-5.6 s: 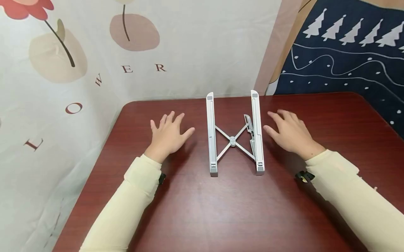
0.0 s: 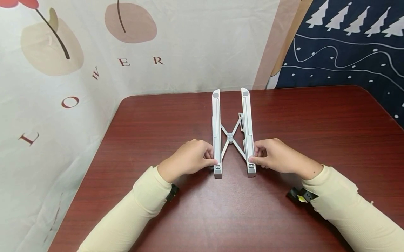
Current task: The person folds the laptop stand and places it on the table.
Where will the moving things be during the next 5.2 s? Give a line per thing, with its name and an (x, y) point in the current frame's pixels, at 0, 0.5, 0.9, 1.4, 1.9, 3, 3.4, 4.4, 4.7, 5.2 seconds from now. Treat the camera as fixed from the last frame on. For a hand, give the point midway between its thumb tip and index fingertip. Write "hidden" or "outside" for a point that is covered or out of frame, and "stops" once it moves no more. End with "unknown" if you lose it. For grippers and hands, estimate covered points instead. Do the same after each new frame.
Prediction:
left hand: (209, 164) (210, 165) (211, 167) (212, 168) (212, 169) (215, 172) (216, 172) (218, 174) stops
right hand: (249, 161) (248, 162) (247, 164) (245, 166) (244, 166) (242, 168) (241, 170) (236, 173) stops

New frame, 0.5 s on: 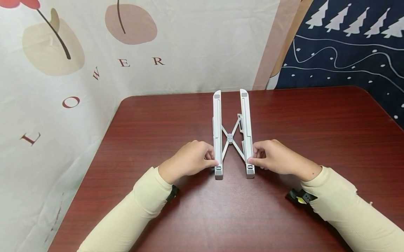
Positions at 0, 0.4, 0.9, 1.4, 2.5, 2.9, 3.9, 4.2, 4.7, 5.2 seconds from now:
left hand: (210, 165) (211, 167) (212, 168) (212, 169) (215, 172) (215, 172) (218, 174) stops
right hand: (248, 162) (246, 164) (245, 166) (243, 166) (241, 169) (240, 170) (236, 173) stops

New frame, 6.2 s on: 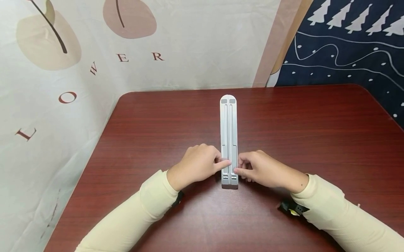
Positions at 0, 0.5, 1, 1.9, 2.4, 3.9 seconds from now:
left hand: (216, 167) (216, 168) (216, 169) (216, 167) (216, 168) (208, 164)
right hand: (232, 174) (237, 159) (244, 125) (226, 95) (224, 98) (227, 98)

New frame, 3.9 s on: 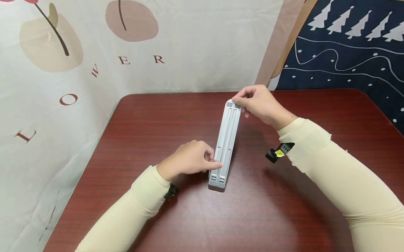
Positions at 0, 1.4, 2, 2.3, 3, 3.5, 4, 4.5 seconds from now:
right hand: (228, 101) (236, 103) (237, 102) (237, 102) (243, 112) (240, 124) (239, 128) (239, 128)

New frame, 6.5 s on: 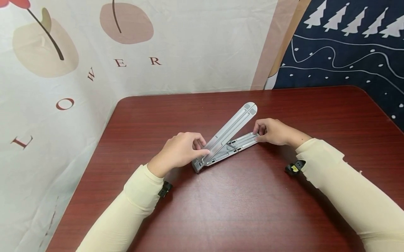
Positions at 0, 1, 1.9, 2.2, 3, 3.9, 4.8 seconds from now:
silver folding laptop stand: (226, 141) (229, 140) (229, 140) (230, 139) (232, 137) stops
left hand: (202, 150) (202, 147) (203, 151) (203, 150) (202, 144) (200, 137) (200, 134)
right hand: (251, 137) (256, 145) (256, 146) (257, 146) (258, 149) (258, 152) (255, 156)

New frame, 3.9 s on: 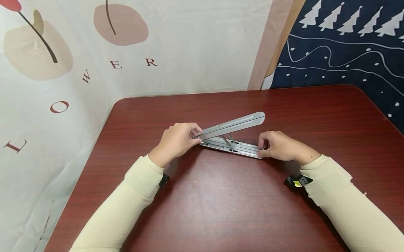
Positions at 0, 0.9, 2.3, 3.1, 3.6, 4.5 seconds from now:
silver folding laptop stand: (229, 136) (229, 136) (228, 141) (228, 143) (228, 145) (229, 149)
left hand: (196, 138) (197, 135) (198, 131) (202, 130) (203, 129) (207, 128)
right hand: (255, 153) (252, 157) (245, 169) (241, 173) (239, 176) (234, 184)

